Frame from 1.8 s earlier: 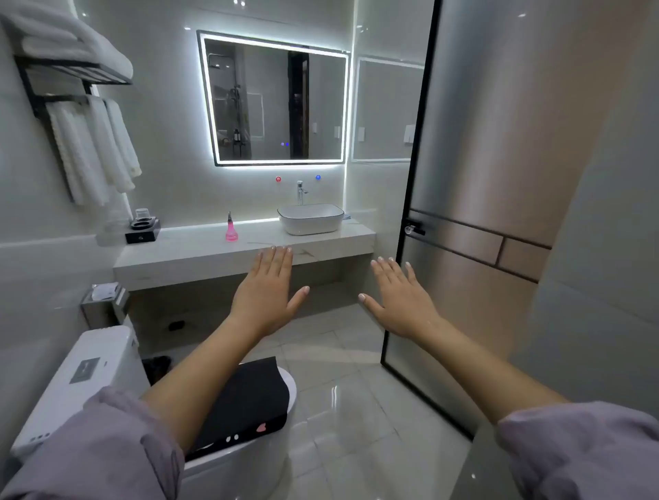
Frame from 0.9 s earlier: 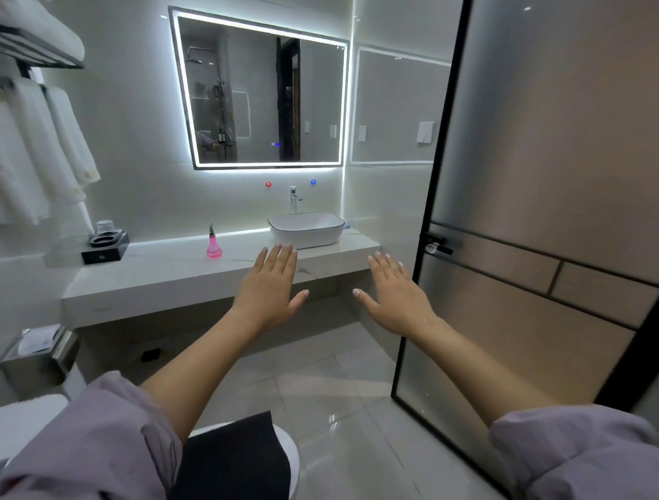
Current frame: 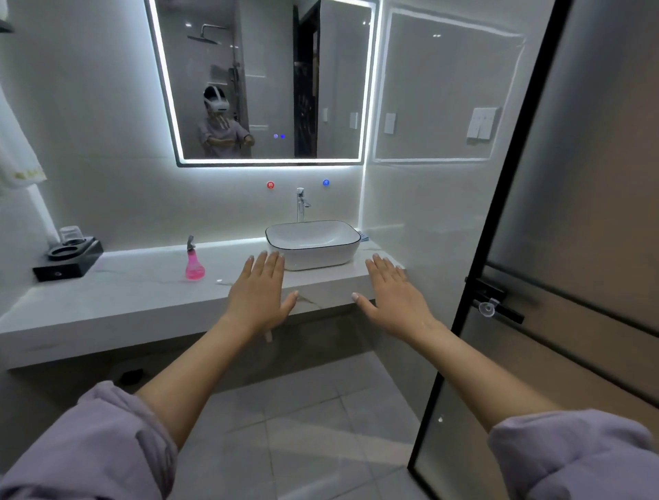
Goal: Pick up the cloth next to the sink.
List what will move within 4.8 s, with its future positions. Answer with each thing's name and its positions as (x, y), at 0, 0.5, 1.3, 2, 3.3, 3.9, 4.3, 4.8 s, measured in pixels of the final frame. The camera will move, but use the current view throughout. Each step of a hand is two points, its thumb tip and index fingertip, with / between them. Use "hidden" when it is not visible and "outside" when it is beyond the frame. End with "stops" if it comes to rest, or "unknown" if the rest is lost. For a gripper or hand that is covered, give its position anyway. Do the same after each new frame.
left hand: (298, 286)/(282, 247) (334, 256)/(318, 228) (301, 206)/(292, 190) (314, 195)/(306, 182) (338, 211)/(332, 207) (345, 228)/(340, 228) (347, 235)/(345, 236) (348, 235)/(346, 236)
right hand: (355, 290)/(371, 254) (374, 257)/(383, 232) (337, 212)/(346, 198) (334, 197)/(338, 185) (355, 214)/(363, 208) (358, 234)/(366, 233) (358, 237)/(365, 236) (360, 235)/(362, 239)

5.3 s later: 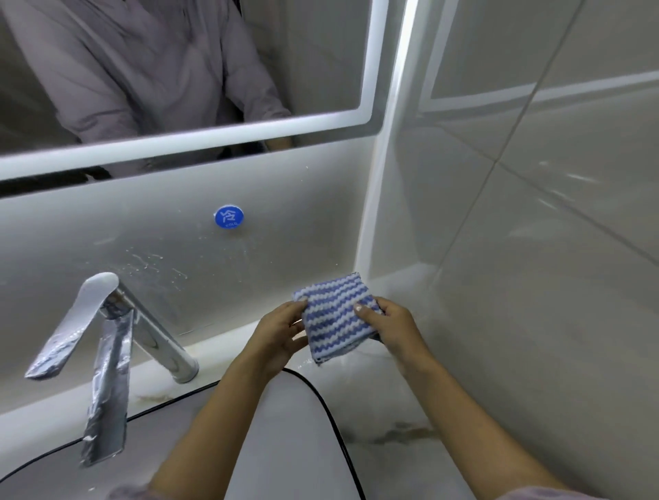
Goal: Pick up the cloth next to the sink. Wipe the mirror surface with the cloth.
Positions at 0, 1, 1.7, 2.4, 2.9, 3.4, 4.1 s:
blue and white striped cloth: (337, 315) (187, 483) outside (130, 386) outside hidden hidden
left hand: (308, 301)/(316, 301) (135, 426)/(168, 394) outside/(26, 392) unknown
right hand: (356, 306)/(351, 305) (218, 437)/(193, 413) (200, 445)/(147, 422) (216, 308)/(146, 303) outside unknown

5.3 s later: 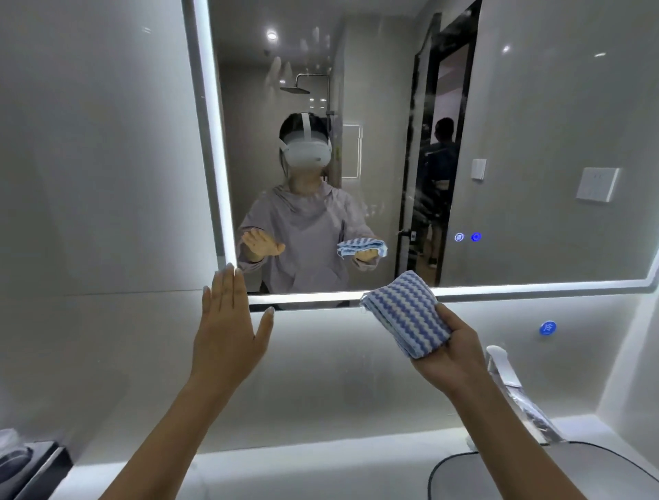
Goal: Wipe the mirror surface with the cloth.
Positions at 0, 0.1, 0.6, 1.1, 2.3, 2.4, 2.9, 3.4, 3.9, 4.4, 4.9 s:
blue and white striped cloth: (407, 313) (395, 313) (368, 299) (396, 181) (329, 211) (332, 190) (319, 155) (308, 243) (316, 222) (326, 216) (329, 277)
left hand: (271, 306)/(236, 267) (259, 302)/(225, 262) (244, 284)/(212, 245) (273, 244)/(240, 190) (282, 255)/(239, 194) (281, 254)/(240, 194) (282, 256)/(242, 195) stops
right hand: (430, 305)/(405, 300) (417, 304)/(393, 299) (385, 289)/(372, 285) (372, 200)/(380, 193) (308, 238)/(306, 208) (309, 216)/(308, 184) (288, 184)/(291, 149) (291, 271)/(284, 242) (305, 252)/(295, 226) (304, 241)/(303, 211) (321, 305)/(309, 282)

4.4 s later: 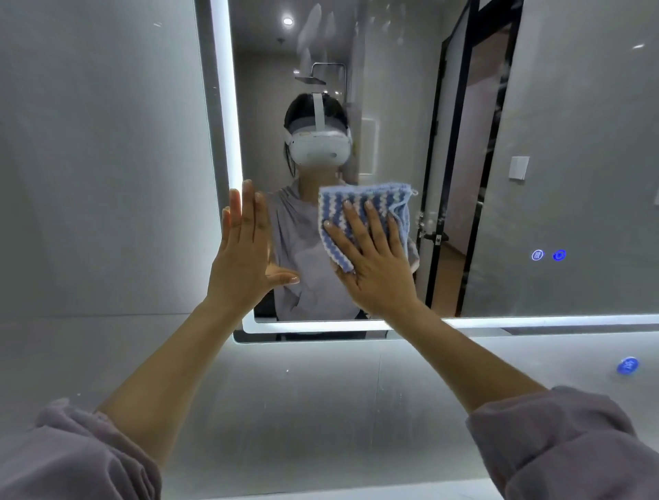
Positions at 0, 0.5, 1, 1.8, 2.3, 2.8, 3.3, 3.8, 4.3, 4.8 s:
blue and white striped cloth: (366, 225) (364, 302) (463, 155) (426, 297) (444, 166) (443, 254) (445, 282) (455, 296) (473, 292) (506, 290)
left hand: (307, 279)/(258, 196) (307, 282)/(260, 194) (304, 283)/(256, 197) (303, 283)/(256, 197) (305, 282)/(256, 195) (305, 282)/(258, 196) (307, 283)/(257, 203) (323, 268)/(260, 201) stops
right hand: (336, 256)/(336, 218) (354, 338)/(339, 307) (430, 186)/(431, 145) (397, 324)/(398, 288) (406, 192)/(412, 157) (408, 278)/(417, 241) (415, 309)/(418, 271) (438, 324)/(430, 293) (458, 321)/(449, 290) (480, 313)/(480, 281)

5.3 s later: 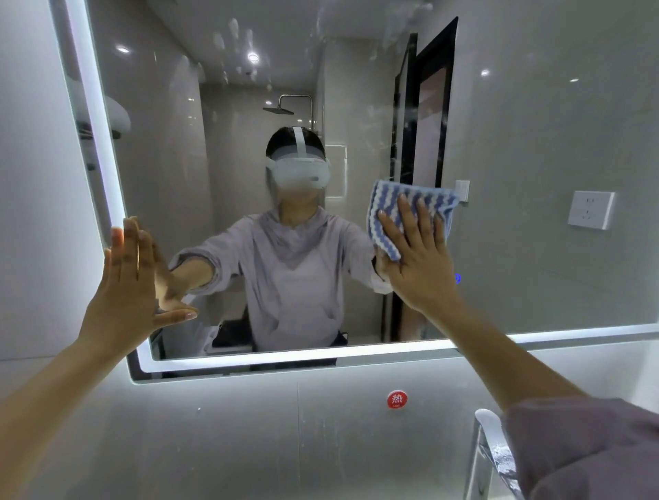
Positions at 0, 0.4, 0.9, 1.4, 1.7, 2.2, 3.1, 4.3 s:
blue and white striped cloth: (413, 220) (421, 172) (368, 288) (367, 276) (417, 167) (412, 167) (227, 142) (318, 98)
left hand: (204, 305)/(163, 230) (204, 305)/(158, 234) (201, 302)/(157, 232) (203, 302)/(156, 239) (201, 303)/(152, 239) (198, 300)/(147, 236) (200, 309)/(140, 229) (199, 312)/(155, 236)
right hand: (383, 246)/(387, 210) (386, 198)/(397, 163) (342, 314)/(340, 279) (346, 301)/(339, 267) (379, 181)/(401, 150) (369, 173)/(402, 143) (189, 176)/(193, 129) (285, 129)/(298, 82)

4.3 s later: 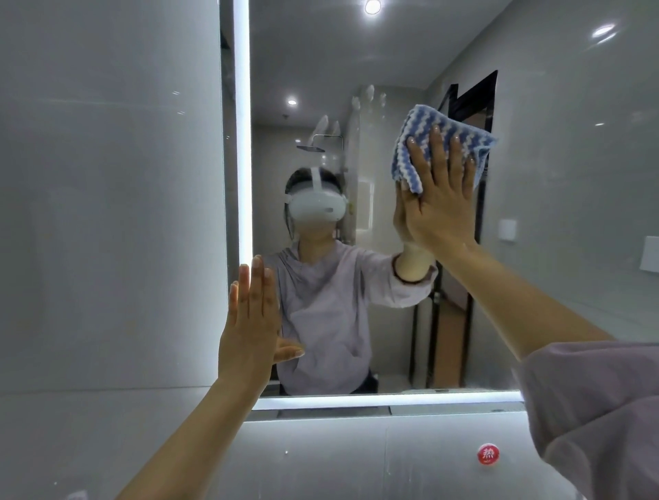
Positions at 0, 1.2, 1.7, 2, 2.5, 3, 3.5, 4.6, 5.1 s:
blue and white striped cloth: (441, 153) (326, 160) (294, 164) (272, 158) (266, 154) (362, 118) (448, 110) (361, 82) (472, 85)
left hand: (310, 351)/(270, 273) (315, 338)/(269, 263) (314, 343)/(278, 266) (312, 338)/(273, 264) (313, 343)/(272, 265) (312, 346)/(272, 274) (312, 347)/(267, 271) (309, 350)/(268, 275) (312, 352)/(267, 273)
right hand: (405, 179)/(419, 138) (291, 190)/(296, 146) (249, 197)/(263, 149) (225, 189)/(238, 141) (240, 185)/(235, 144) (336, 146)/(333, 102) (409, 132)/(423, 90) (331, 106)/(332, 62) (433, 107)/(450, 66)

